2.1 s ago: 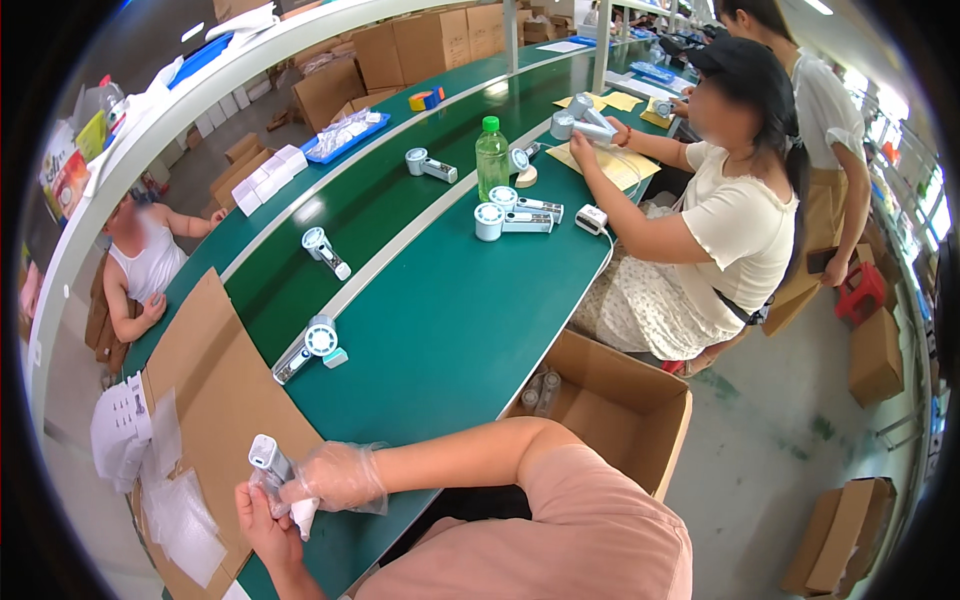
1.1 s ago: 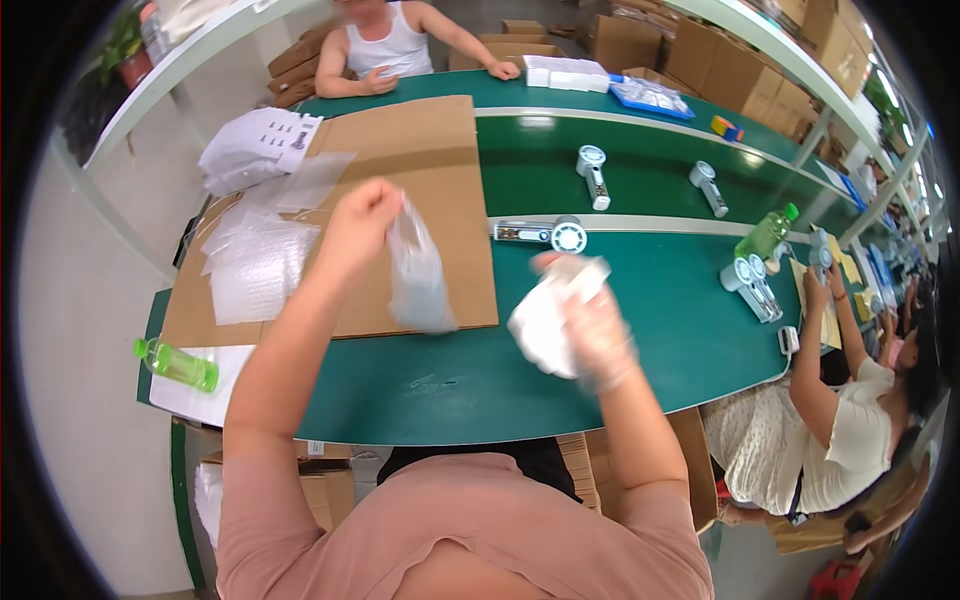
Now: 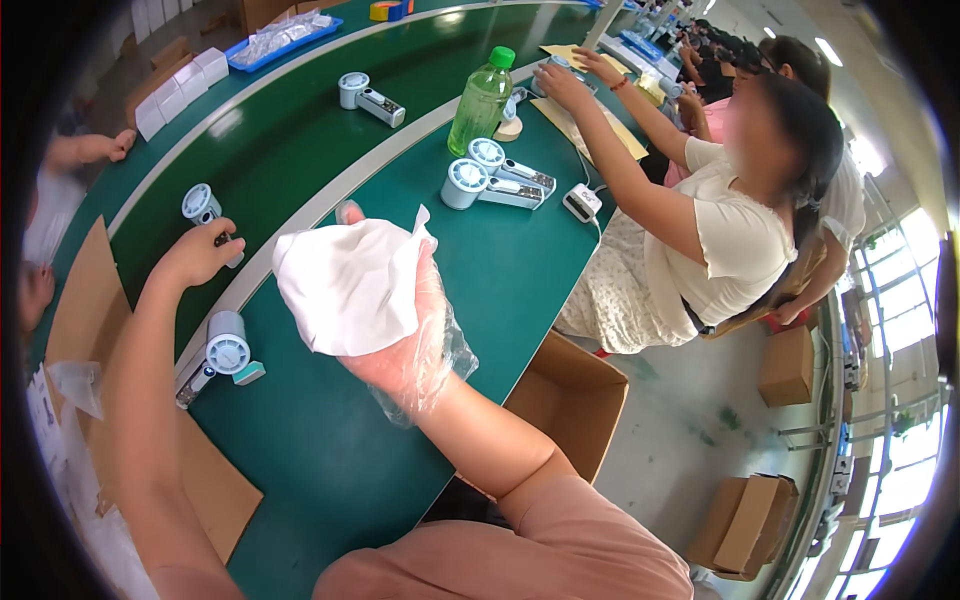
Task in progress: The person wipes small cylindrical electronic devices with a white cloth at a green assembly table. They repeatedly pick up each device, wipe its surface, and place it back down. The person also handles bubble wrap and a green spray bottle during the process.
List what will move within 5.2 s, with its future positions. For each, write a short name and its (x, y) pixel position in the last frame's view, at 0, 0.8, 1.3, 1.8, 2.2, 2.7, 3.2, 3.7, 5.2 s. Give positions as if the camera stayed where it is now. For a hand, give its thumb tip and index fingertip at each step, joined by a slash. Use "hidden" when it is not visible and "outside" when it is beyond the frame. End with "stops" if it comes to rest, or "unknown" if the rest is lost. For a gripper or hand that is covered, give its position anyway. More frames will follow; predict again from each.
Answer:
white cloth: (351, 282) (250, 401) (232, 509) (242, 491) (263, 501) (272, 495) (268, 504) (269, 496) (245, 476)
light blue handheld fan: (210, 219) (236, 452) (245, 533) (215, 427) (204, 448) (217, 443) (229, 447) (229, 439) (183, 409)
pile of bubble wrap bags: (102, 532) (102, 532) (102, 532) (102, 532) (102, 532) (102, 532) (133, 535) (140, 534) (139, 586)
left hand: (238, 241)/(228, 232) (219, 500)/(199, 453) (242, 561)/(208, 531) (261, 539)/(254, 524) (216, 520)/(217, 508) (90, 460)/(73, 468) unknown
right hand: (429, 231)/(354, 208) (273, 458)/(232, 350) (225, 492)/(183, 496) (213, 483)/(198, 454) (247, 507)/(225, 479) (257, 504)/(241, 473) (257, 511)/(242, 480) (261, 506)/(243, 474) (232, 489)/(221, 460)

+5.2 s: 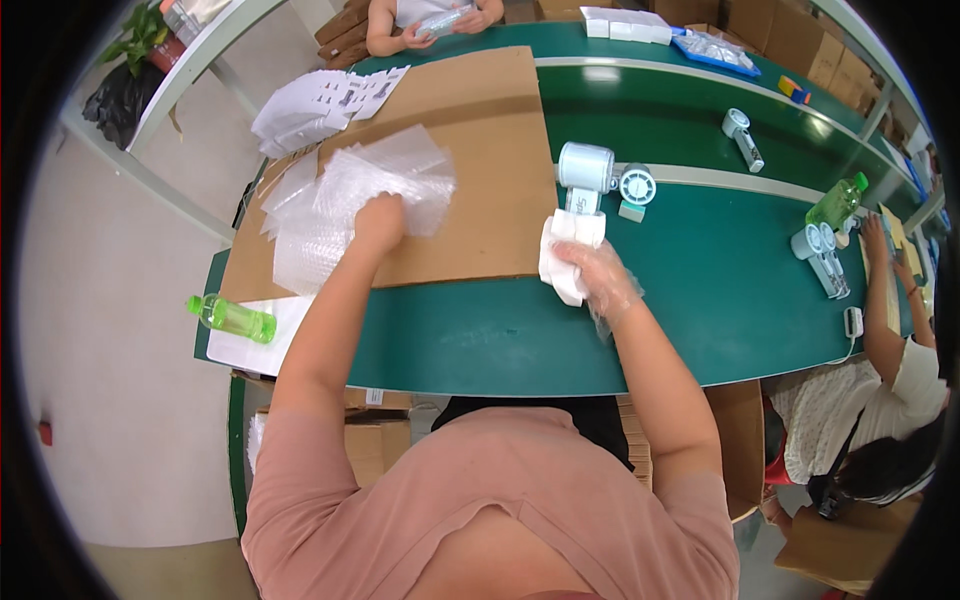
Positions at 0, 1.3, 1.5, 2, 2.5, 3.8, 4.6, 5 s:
white cloth: (569, 252) (563, 267) (560, 270) (546, 277) (535, 250) (504, 274) (668, 209) (705, 217)
light blue handheld fan: (585, 178) (532, 202) (520, 224) (505, 238) (507, 185) (454, 236) (467, 126) (471, 114)
clear bubble wrap bag: (393, 192) (452, 199) (450, 195) (450, 196) (491, 126) (452, 225) (468, 129) (472, 115)
left hand: (390, 212)/(390, 209) (493, 221)/(493, 225) (490, 220)/(496, 224) (483, 212)/(481, 218) (498, 221)/(499, 214) (449, 203)/(452, 208) (448, 153)/(448, 148) (442, 218)/(432, 199)
right hand: (557, 246)/(558, 230) (554, 249)/(551, 244) (548, 252)/(544, 257) (531, 263)/(534, 270) (534, 227)/(520, 235) (510, 290)/(517, 275) (708, 192)/(669, 165) (729, 193)/(701, 156)

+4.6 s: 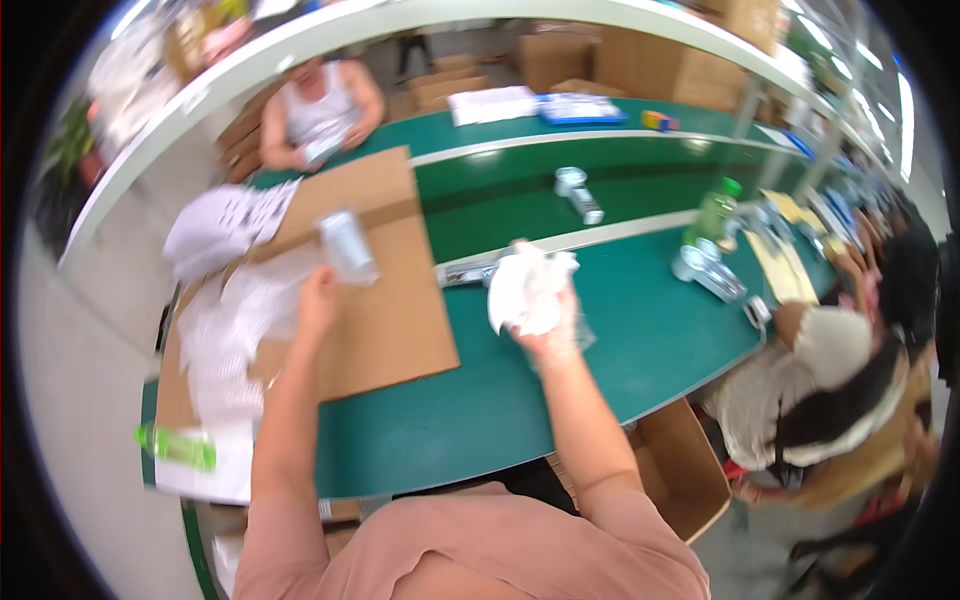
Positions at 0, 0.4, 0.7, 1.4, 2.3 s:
white cloth: (530, 288) (564, 285) (534, 298) (530, 295) (544, 293)
green plastic bottle: (177, 447) (177, 447) (172, 441) (373, 383) (518, 370)
left hand: (332, 277)/(332, 272) (335, 341)/(324, 324) (187, 431)/(151, 459) (361, 388)/(378, 363) (494, 327)/(539, 359)
right hand: (563, 261)/(523, 248) (581, 256)/(549, 231) (568, 262)/(529, 238) (565, 253)/(530, 249) (538, 265)/(525, 270)

